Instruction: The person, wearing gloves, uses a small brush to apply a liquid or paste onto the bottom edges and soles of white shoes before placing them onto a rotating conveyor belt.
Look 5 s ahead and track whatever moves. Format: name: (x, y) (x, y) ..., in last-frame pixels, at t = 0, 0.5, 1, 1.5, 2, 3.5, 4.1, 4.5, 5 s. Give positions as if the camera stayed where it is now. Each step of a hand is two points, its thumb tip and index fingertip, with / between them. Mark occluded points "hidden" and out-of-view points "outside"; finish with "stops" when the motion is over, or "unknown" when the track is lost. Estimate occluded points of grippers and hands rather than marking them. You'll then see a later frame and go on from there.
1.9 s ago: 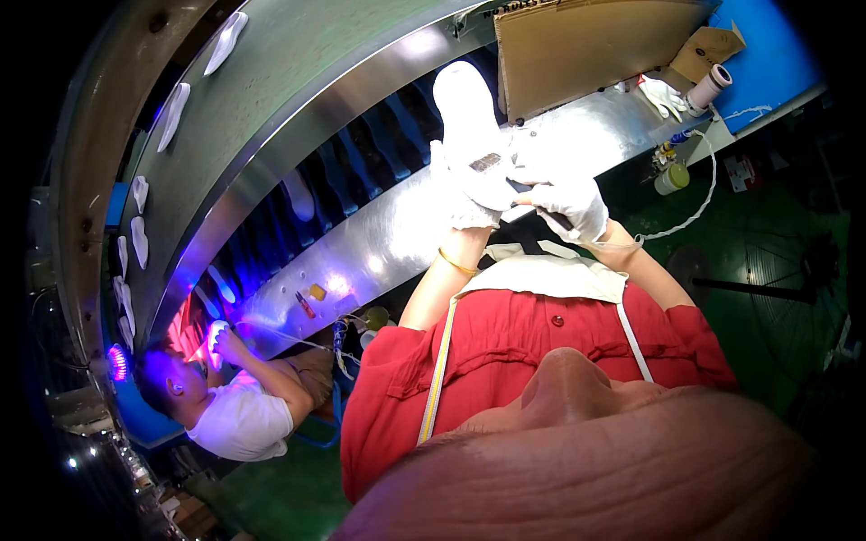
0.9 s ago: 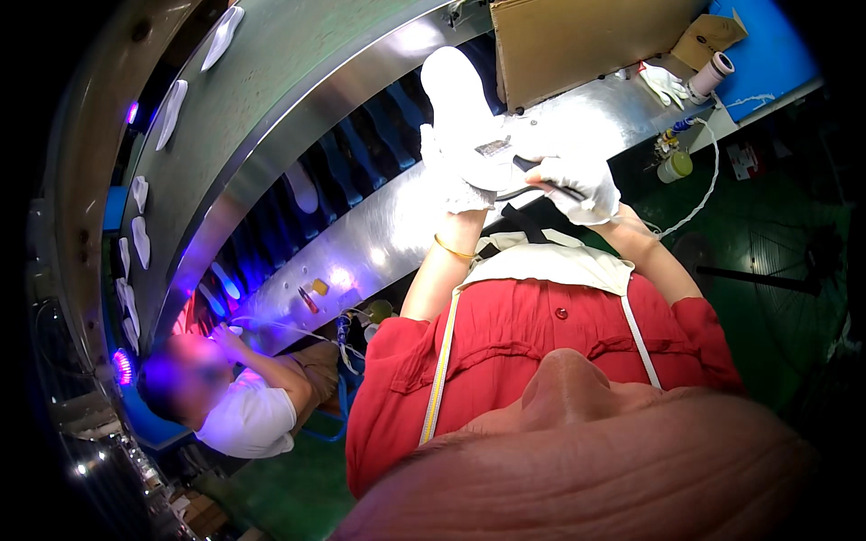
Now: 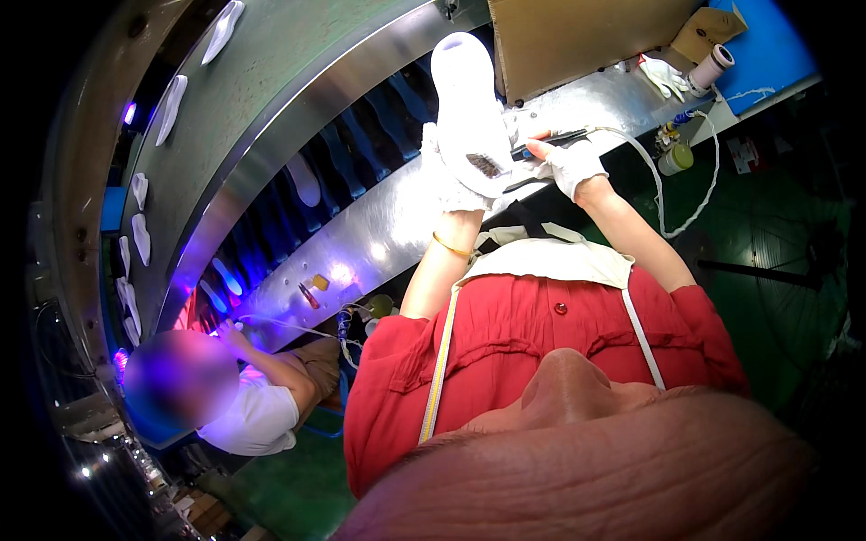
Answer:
black-handled glue brush with hose: (528, 151) (526, 150) (517, 158) (543, 147) (539, 151) (543, 122) (556, 111) (526, 136) (516, 147)
white shoe sole: (472, 115) (478, 124) (464, 131) (450, 133) (465, 143) hidden hidden (459, 167) (452, 169)
left hand: (427, 129)/(471, 97) (437, 130)/(476, 118) (449, 139)/(476, 115) (408, 146)/(448, 118) (419, 149)/(464, 125) unknown
right hand: (531, 145)/(530, 141) (528, 149)/(527, 140) (524, 173)/(522, 160) (546, 157)/(542, 148) (552, 146)/(551, 140) (552, 125)/(553, 117) (562, 122)/(562, 108) (532, 144)/(532, 132) (523, 153)/(524, 141)

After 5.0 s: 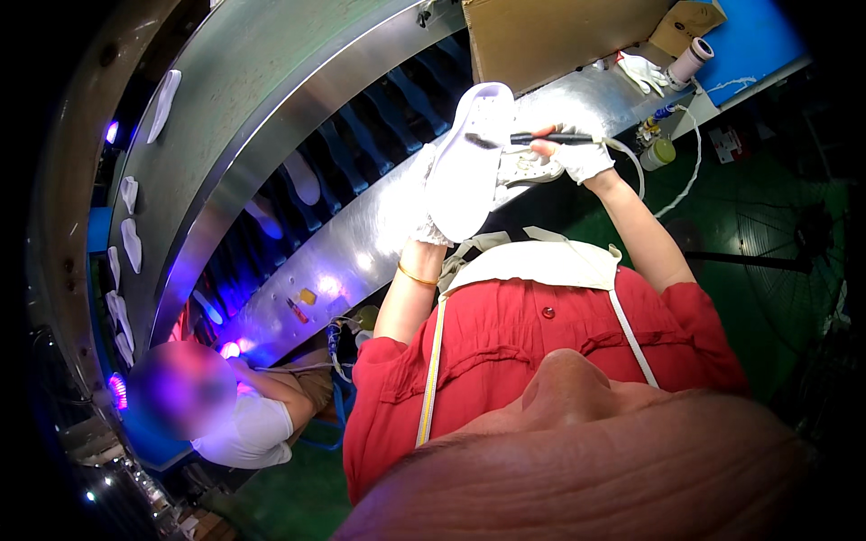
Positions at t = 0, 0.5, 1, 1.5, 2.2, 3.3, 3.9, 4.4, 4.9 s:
black-handled glue brush with hose: (528, 138) (547, 104) (518, 121) (544, 108) (495, 138) (493, 181) (511, 149) (511, 157) (494, 179)
white shoe sole: (470, 160) (442, 152) (417, 152) (394, 153) (433, 152) (411, 161) (436, 172) (446, 173) (439, 169)
left hand: (425, 146)/(475, 134) (394, 155)/(441, 132) unknown
right hand: (535, 143)/(534, 132) (564, 105)/(562, 99) (526, 124)/(526, 116) (550, 114)/(550, 104) (507, 146)/(505, 130) (516, 193)/(504, 193) (521, 143)/(515, 141) (521, 154)/(521, 146) (498, 190)/(504, 177)

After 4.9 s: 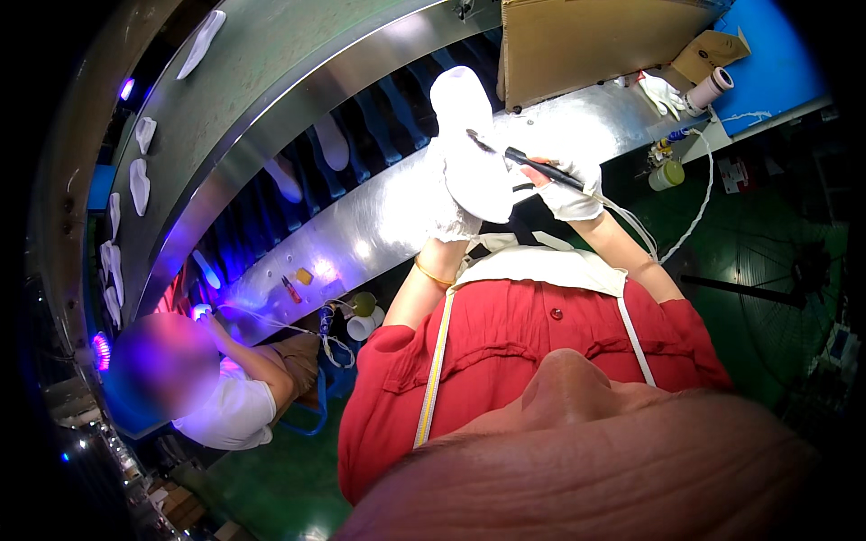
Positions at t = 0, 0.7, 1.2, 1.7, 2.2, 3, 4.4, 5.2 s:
black-handled glue brush with hose: (524, 160) (551, 136) (544, 121) (546, 118) (533, 137) (564, 125) (600, 123) (586, 131)
white shoe sole: (470, 143) (434, 138) (474, 148) (480, 150) (476, 147) (454, 138) (531, 156) (517, 156)
left hand: (432, 148)/(466, 127) (392, 152)/(425, 131) (427, 158)/(472, 134) (441, 153)/(487, 136) (440, 145)/(486, 125) (410, 158)/(454, 127) (519, 166)/(541, 152) (475, 146)/(528, 145)
right hand: (526, 170)/(534, 158) (566, 136)/(562, 129) (557, 120)/(556, 117) (554, 125)/(557, 119) (534, 147)/(539, 135) (583, 125)/(577, 120) (610, 121)/(606, 120) (592, 131)/(594, 125)

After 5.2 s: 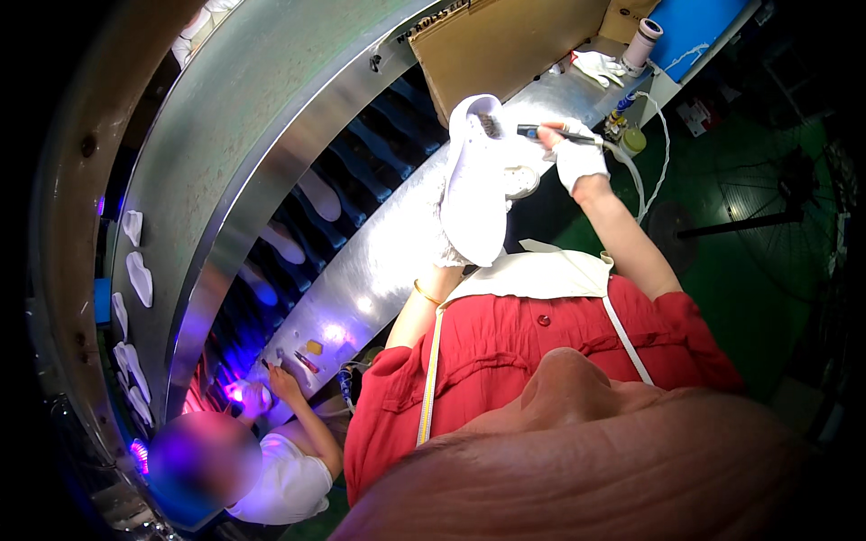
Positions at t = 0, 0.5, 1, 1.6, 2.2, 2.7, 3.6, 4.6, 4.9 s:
black-handled glue brush with hose: (532, 131) (550, 120) (539, 128) (520, 133) (586, 148) (666, 168) (499, 165) (392, 211) (422, 223)
white shoe sole: (475, 179) (439, 178) (473, 180) (448, 184) (431, 192) outside hidden hidden hidden
left hand: (434, 182)/(482, 165) (386, 184)/(439, 156) (421, 183)/(471, 165) (401, 186)/(451, 164) (366, 182)/(420, 163) outside (483, 191)/(479, 195) (421, 205)/(438, 204) (455, 220)/(468, 222)
right hand: (537, 129)/(537, 123) (565, 106)/(550, 112) (547, 116)/(534, 121) (531, 125)/(515, 123) (601, 136)/(589, 136) (682, 165)/(674, 165) (507, 186)/(502, 173) (476, 293)/(471, 278) (446, 213)/(447, 208)

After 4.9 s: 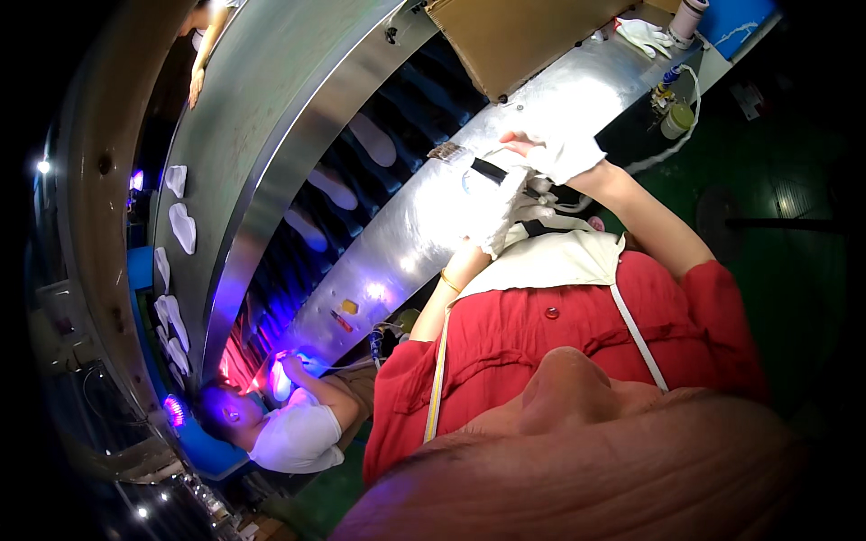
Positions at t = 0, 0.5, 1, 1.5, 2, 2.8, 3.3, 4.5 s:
black-handled glue brush with hose: (487, 169) (504, 177) (509, 186) (494, 188) (478, 190) (475, 166) (490, 143) (490, 141)
white shoe sole: (183, 227) (183, 227) (183, 227) (183, 227) (183, 227) (183, 227) (183, 227) (212, 197)
left hand: (519, 169)/(531, 173) (516, 183)/(530, 186) (525, 191)/(539, 194) (527, 195)/(540, 200) (510, 192)/(525, 196) (485, 196)/(496, 198) (247, 252)/(242, 246) (239, 218)/(228, 215)
right hand: (510, 159)/(511, 155) (495, 155)/(497, 148) (522, 114)/(527, 114) (535, 123)/(525, 120) (528, 144)/(526, 138) (508, 150)/(487, 147) (507, 146)/(503, 130) (506, 140)/(497, 130)

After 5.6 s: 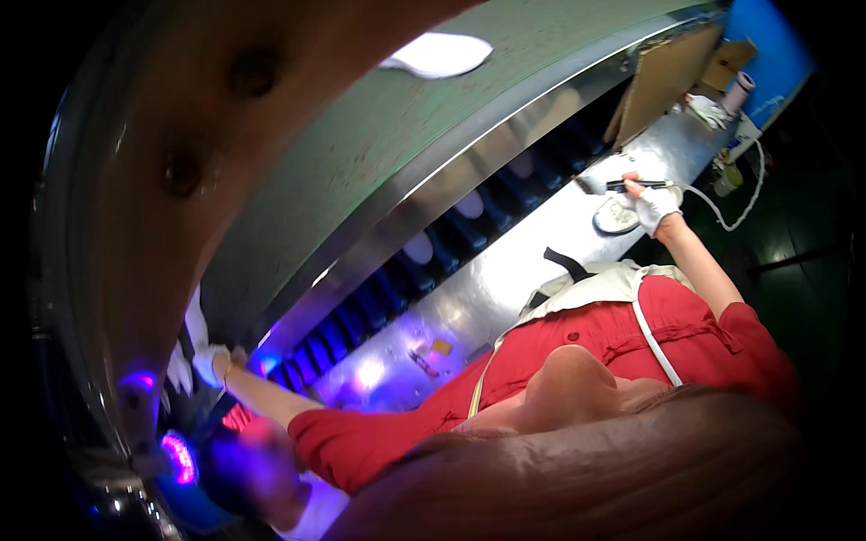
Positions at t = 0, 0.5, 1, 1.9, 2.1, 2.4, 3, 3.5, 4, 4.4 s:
black-handled glue brush with hose: (620, 185) (620, 188) (667, 181) (679, 195) (681, 195) (685, 187) (698, 164) (691, 170) (679, 158) (681, 179)
white shoe sole: (198, 329) (211, 311) (255, 242) (385, 68) (440, 37) (430, 37) (505, 38) (640, 229) (668, 201) (659, 204)
left hand: (254, 321)/(243, 319) (254, 290)/(241, 281) (307, 182)/(276, 170) (430, 83)/(413, 77) (463, 66)/(444, 62) (488, 55)/(472, 31) (520, 22)/(496, 10) (580, 181)/(619, 174) (617, 177)/(629, 156) (611, 175)/(624, 159)
right hand: (630, 184)/(625, 177) (631, 186)/(625, 180) (673, 180)/(666, 175) (688, 194)/(683, 190) (689, 195)/(683, 189) (693, 189)/(687, 181) (705, 162)/(699, 159) (693, 173)/(690, 163) (672, 163)/(670, 154) (675, 183)/(677, 170)

